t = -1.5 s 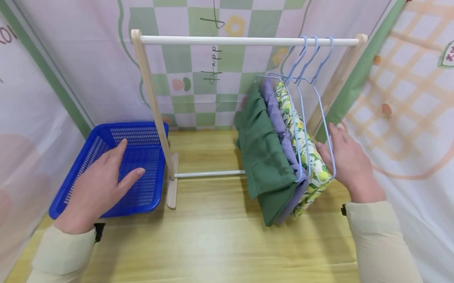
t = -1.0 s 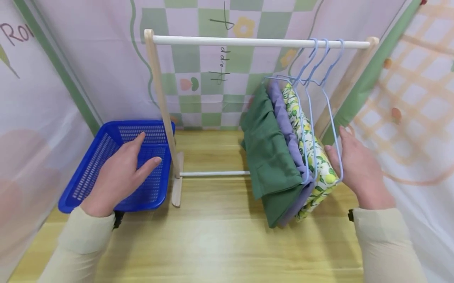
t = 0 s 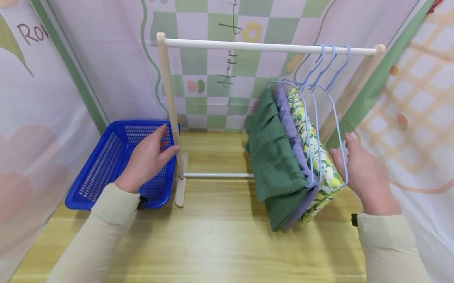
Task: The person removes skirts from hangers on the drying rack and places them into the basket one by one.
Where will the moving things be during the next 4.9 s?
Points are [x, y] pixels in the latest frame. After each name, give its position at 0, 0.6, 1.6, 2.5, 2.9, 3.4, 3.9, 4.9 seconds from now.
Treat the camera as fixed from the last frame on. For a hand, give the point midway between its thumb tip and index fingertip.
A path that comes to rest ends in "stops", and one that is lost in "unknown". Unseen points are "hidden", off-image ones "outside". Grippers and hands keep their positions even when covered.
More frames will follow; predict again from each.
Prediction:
dark green skirt: [275, 158] [275, 158] [275, 158] [275, 158] [275, 158] [274, 158] [272, 159] [263, 161]
light blue wire hanger: [304, 111] [304, 111] [304, 111] [304, 111] [304, 111] [304, 111] [300, 111] [285, 111]
left hand: [181, 135] [186, 133] [190, 131] stops
right hand: [349, 140] [350, 137] [362, 122] [331, 110] [315, 111] [313, 119] [310, 121] [295, 123]

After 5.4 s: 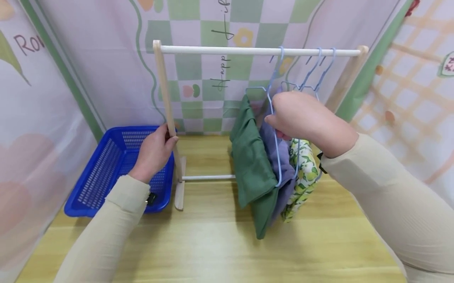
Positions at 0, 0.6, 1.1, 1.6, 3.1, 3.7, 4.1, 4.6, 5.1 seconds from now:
dark green skirt: [253, 163] [242, 164] [232, 163] [226, 163] [208, 163] stops
light blue wire hanger: [272, 112] [258, 113] [246, 113] [238, 113] [216, 113] [211, 113] stops
left hand: [186, 132] [185, 133] [185, 132] [185, 132] [185, 132] [184, 132] [183, 130] [189, 133] [201, 140]
right hand: [283, 124] [271, 125] [260, 126] [253, 126] [231, 127] [226, 126] stops

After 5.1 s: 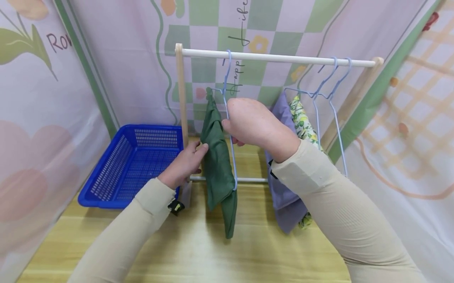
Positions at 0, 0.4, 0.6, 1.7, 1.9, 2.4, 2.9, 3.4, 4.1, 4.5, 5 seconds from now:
dark green skirt: [218, 162] [219, 163] [218, 163] [217, 164] [220, 163] [221, 163] [224, 165] [226, 163] stops
light blue wire hanger: [227, 114] [227, 114] [226, 114] [230, 113] [231, 113] [233, 114] [236, 114] [237, 113] [240, 113] stops
left hand: [213, 141] [215, 146] [214, 147] [213, 153] [214, 152] [214, 153] [214, 156] [215, 156] [215, 154] stops
right hand: [240, 126] [240, 126] [240, 125] [244, 126] [245, 125] [248, 123] [251, 122] [248, 119] [242, 107] [240, 101] [239, 97]

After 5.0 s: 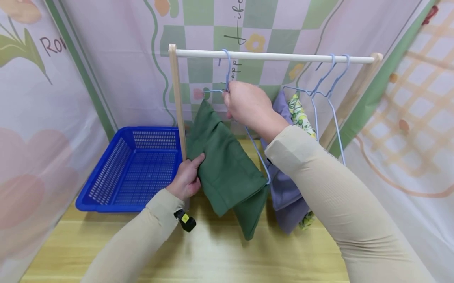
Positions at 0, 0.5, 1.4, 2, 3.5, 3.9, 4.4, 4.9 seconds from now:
light blue wire hanger: [238, 115] [247, 116] [254, 117] [255, 116] [258, 117] stops
left hand: [212, 152] [209, 149] [207, 139] [216, 139] [205, 130] [206, 130] [206, 132] [207, 134]
right hand: [236, 97] [246, 99] [252, 97] [253, 96] [259, 97] stops

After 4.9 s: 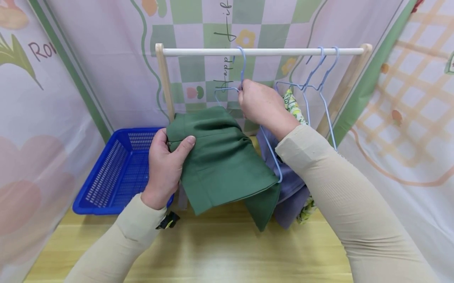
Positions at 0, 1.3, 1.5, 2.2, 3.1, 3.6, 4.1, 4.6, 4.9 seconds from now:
dark green skirt: [221, 164] [214, 164] [212, 164] [206, 160] [198, 157] [193, 154] [190, 153] [186, 149] [183, 147]
left hand: [197, 133] [185, 132] [181, 131] [170, 129] [155, 124] [145, 121] [142, 119] [134, 116] [129, 115]

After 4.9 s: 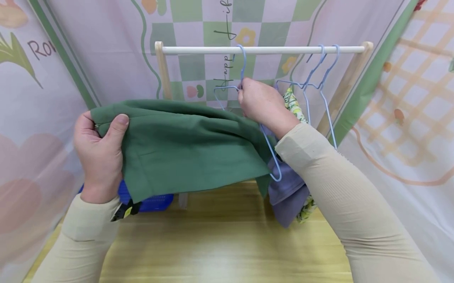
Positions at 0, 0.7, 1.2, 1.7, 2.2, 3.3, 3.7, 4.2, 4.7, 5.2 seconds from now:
dark green skirt: [182, 146] [176, 145] [173, 144] [170, 143] [168, 143] [144, 157] [136, 160] [140, 162] stops
left hand: [128, 114] [116, 112] [112, 111] [106, 111] [103, 111] [94, 114] [93, 115] [103, 115] [111, 116] [111, 119]

